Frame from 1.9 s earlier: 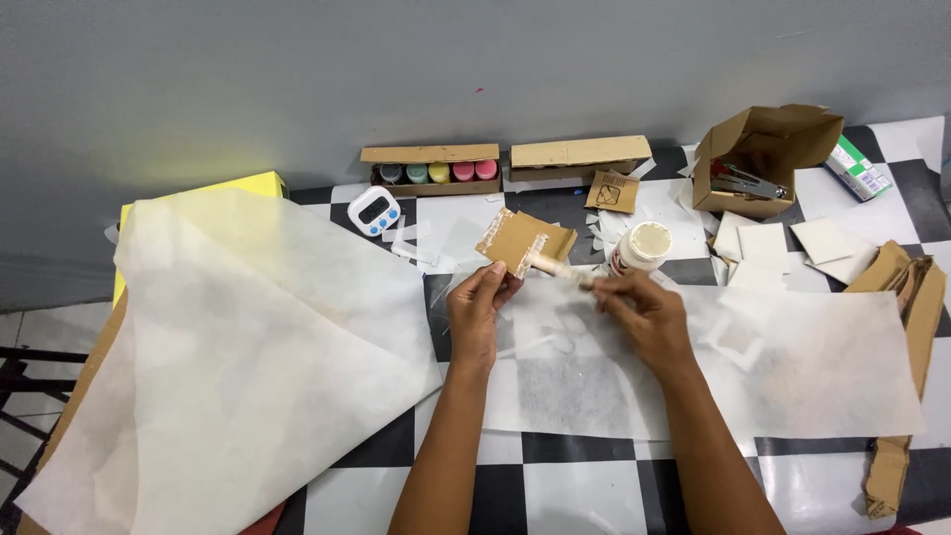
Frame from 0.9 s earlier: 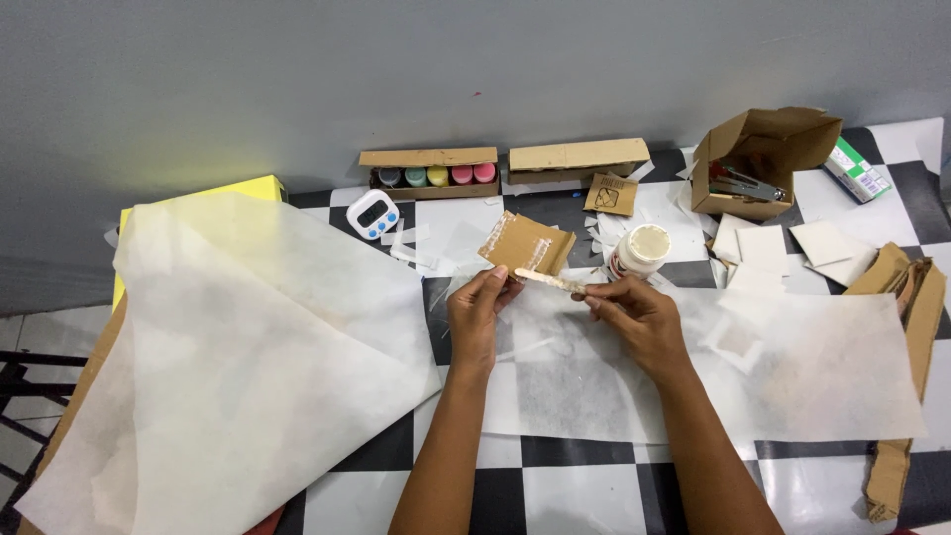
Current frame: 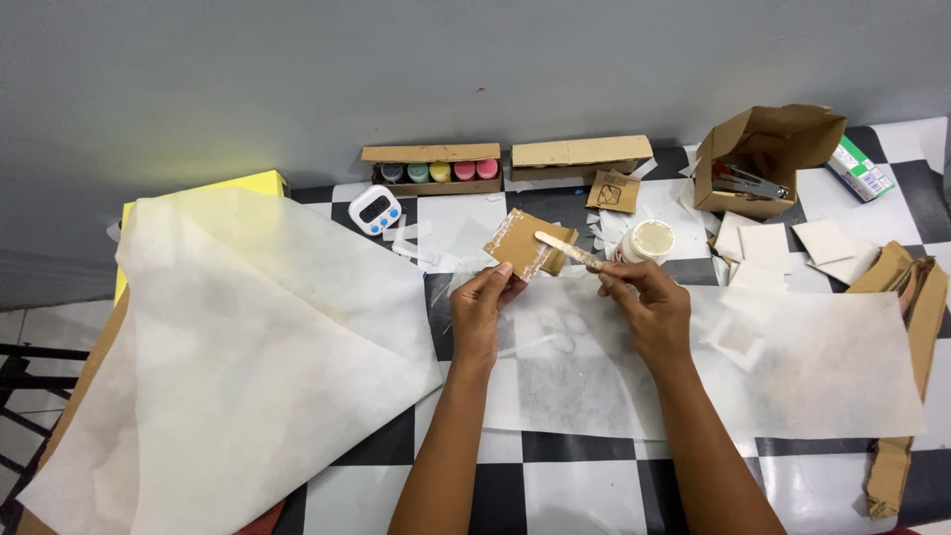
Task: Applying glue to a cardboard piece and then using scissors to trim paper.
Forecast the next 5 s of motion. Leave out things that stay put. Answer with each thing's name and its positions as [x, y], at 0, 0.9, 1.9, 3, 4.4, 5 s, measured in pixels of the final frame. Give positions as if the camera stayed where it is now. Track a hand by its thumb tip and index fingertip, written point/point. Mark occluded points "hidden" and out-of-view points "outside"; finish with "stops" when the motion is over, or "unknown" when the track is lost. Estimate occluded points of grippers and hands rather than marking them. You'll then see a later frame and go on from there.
glue-coated cardboard square: [522, 245] [538, 257] stops
wooden glue stick spatula: [572, 251] [569, 252] [688, 235] [650, 236] [660, 226] [661, 229]
left hand: [508, 267]/[520, 271] [528, 274]/[534, 275] [516, 267]/[524, 263] stops
right hand: [604, 280]/[606, 271] [599, 277]/[601, 270] [713, 248]/[719, 242] [661, 236]/[664, 234] [667, 219]/[675, 221] [666, 225]/[671, 223]

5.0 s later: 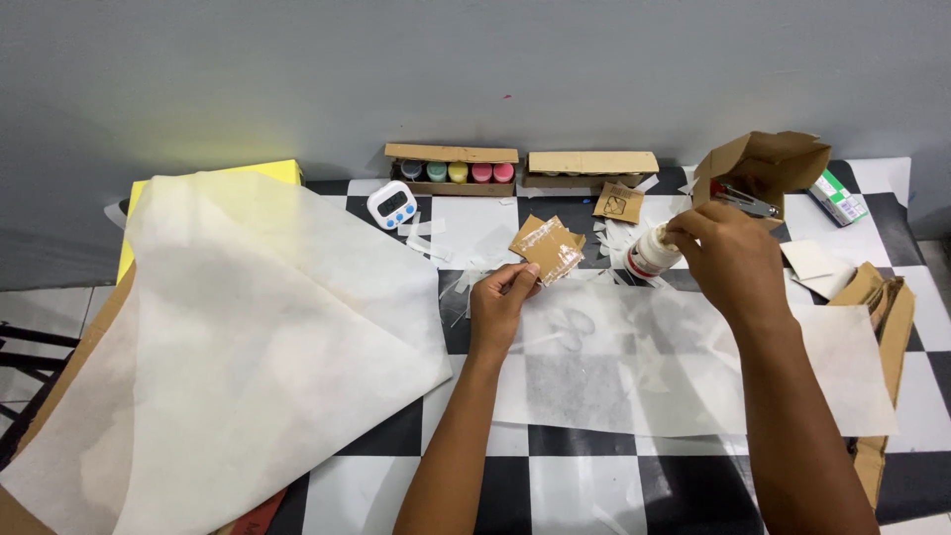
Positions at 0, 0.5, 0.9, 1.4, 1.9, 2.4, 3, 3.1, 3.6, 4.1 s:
glue-coated cardboard square: [553, 251] [551, 251] [550, 251] [551, 252] [555, 256] [556, 259] [562, 266] [558, 264] [563, 271] [555, 265]
wooden glue stick spatula: [669, 238] [669, 237] [680, 231] [656, 239] [602, 255] [601, 260] [608, 259] [604, 262] [606, 260] [603, 269]
left hand: [535, 268]/[539, 264] [532, 267]/[538, 265] [532, 267]/[539, 267] [530, 270]/[538, 269] [537, 269]/[542, 274] [539, 269]/[546, 273] [543, 275]/[549, 284] [539, 273]/[545, 282] [544, 278]/[548, 285] [536, 273]/[541, 279]
right hand: [674, 234]/[678, 233] [672, 234]/[678, 233] [684, 227]/[694, 218] [705, 250]/[707, 241] [640, 270]/[643, 261] [639, 274]/[642, 267] stops

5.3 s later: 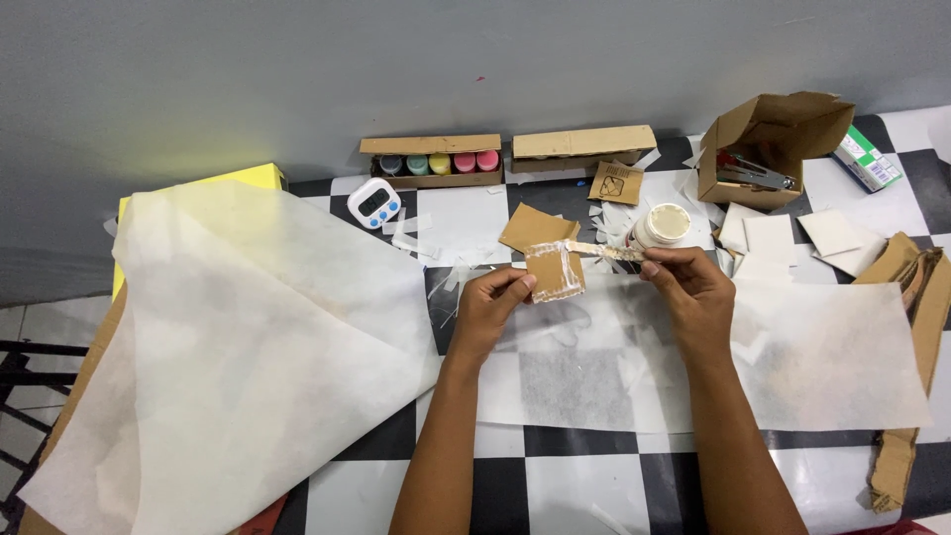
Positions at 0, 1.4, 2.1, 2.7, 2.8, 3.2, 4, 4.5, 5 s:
glue-coated cardboard square: [556, 272] [526, 243] [528, 243] [535, 246] [532, 245] [534, 249] [537, 250] [532, 246] [541, 250]
wooden glue stick spatula: [608, 251] [573, 266] [579, 258] [590, 247] [576, 264] [584, 255] [585, 257] [568, 274] [577, 272]
left hand: [532, 276]/[538, 284] [516, 264]/[523, 268] [519, 265]/[526, 270] [525, 266]/[531, 271] stops
right hand: [646, 262]/[649, 251] [610, 286]/[608, 277] [615, 278]/[618, 270] [625, 269]/[626, 261] [608, 283]/[607, 275] [614, 278]/[615, 270] [620, 272]/[621, 265] [600, 297]/[601, 292] [616, 282]/[611, 273]

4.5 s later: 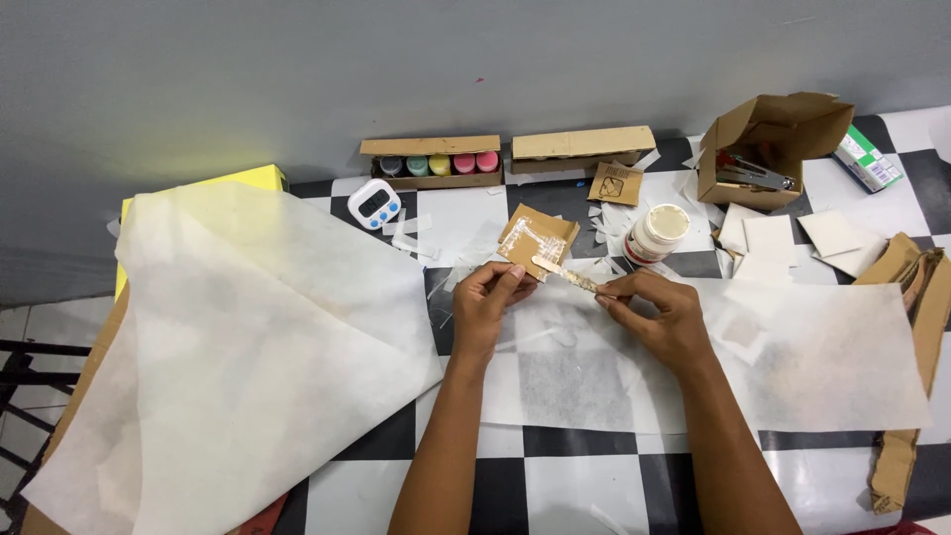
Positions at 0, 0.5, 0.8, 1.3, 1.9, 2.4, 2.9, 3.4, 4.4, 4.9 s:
wooden glue stick spatula: [568, 275] [577, 273] [587, 269] [575, 258] [573, 263] [571, 267] [582, 253] [572, 271] [579, 261] [588, 250]
right hand: [600, 298]/[600, 293] [616, 283]/[611, 274] [625, 276]/[618, 272] [612, 280]/[615, 273] [604, 283]/[607, 272] [606, 288]/[606, 276] [618, 277]/[619, 269] [603, 293]/[606, 281] [613, 284]/[614, 273] [616, 281]/[617, 270]

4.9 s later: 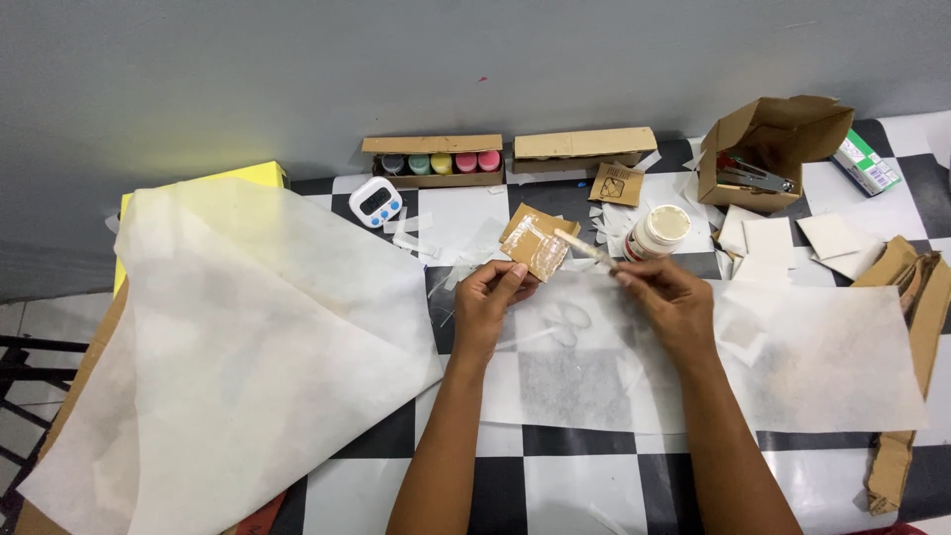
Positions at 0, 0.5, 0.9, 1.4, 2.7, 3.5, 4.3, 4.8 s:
glue-coated cardboard square: [535, 248] [547, 253] [553, 257] [557, 261] [562, 259] [560, 259] [553, 254] [555, 252]
wooden glue stick spatula: [588, 250] [574, 264] [577, 259] [588, 243] [575, 257] [573, 267] [706, 220] [663, 226]
left hand: [522, 264]/[530, 271] [533, 271]/[539, 275] [539, 275]/[543, 281] [543, 278]/[547, 283] [546, 278]/[550, 285] [544, 277]/[550, 283] [534, 270]/[539, 279] [533, 271]/[539, 276]
right hand: [616, 281]/[617, 270] [601, 285]/[604, 274] [607, 281]/[609, 270] [616, 266]/[620, 256] [604, 280]/[607, 269] [606, 287]/[609, 276] [744, 217]/[739, 215] [672, 227]/[671, 224]

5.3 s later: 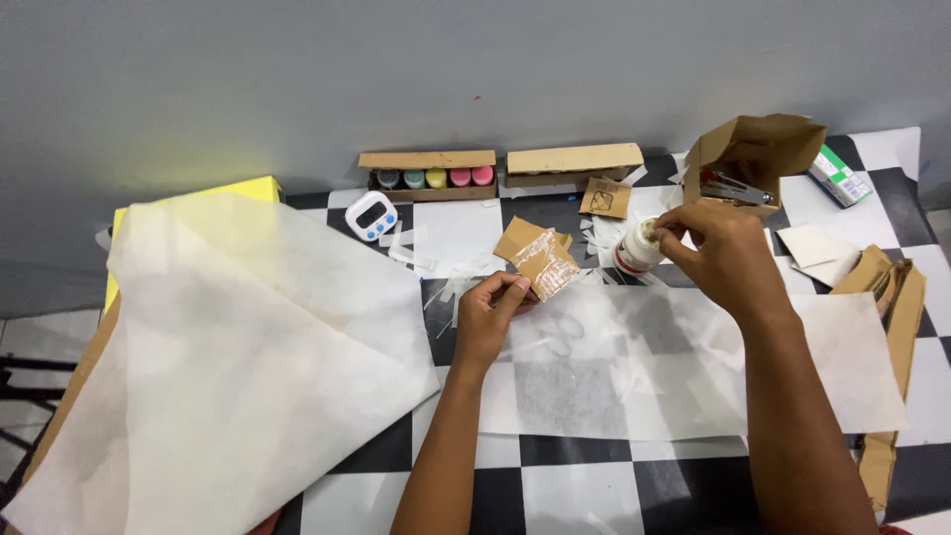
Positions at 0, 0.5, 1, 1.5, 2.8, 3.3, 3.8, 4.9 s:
glue-coated cardboard square: [545, 265] [540, 264] [539, 268] [535, 273] [535, 276] [531, 264] [531, 261] [535, 284]
wooden glue stick spatula: [657, 235] [671, 240] [595, 261] [603, 266] [595, 275] [582, 275] [589, 264] [587, 279]
left hand: [526, 283]/[533, 288] [520, 281]/[525, 289] [516, 278]/[522, 288] [512, 278]/[517, 288] [511, 280]/[514, 291] [510, 277]/[515, 285] [512, 276]/[519, 284] [510, 285]/[512, 296]
right hand: [662, 234]/[659, 232] [731, 239]/[730, 234] [634, 273]/[637, 263] [642, 275]/[642, 266] [634, 284]/[634, 276] [616, 288]/[617, 279] [624, 281]/[624, 269] [624, 288]/[624, 277]

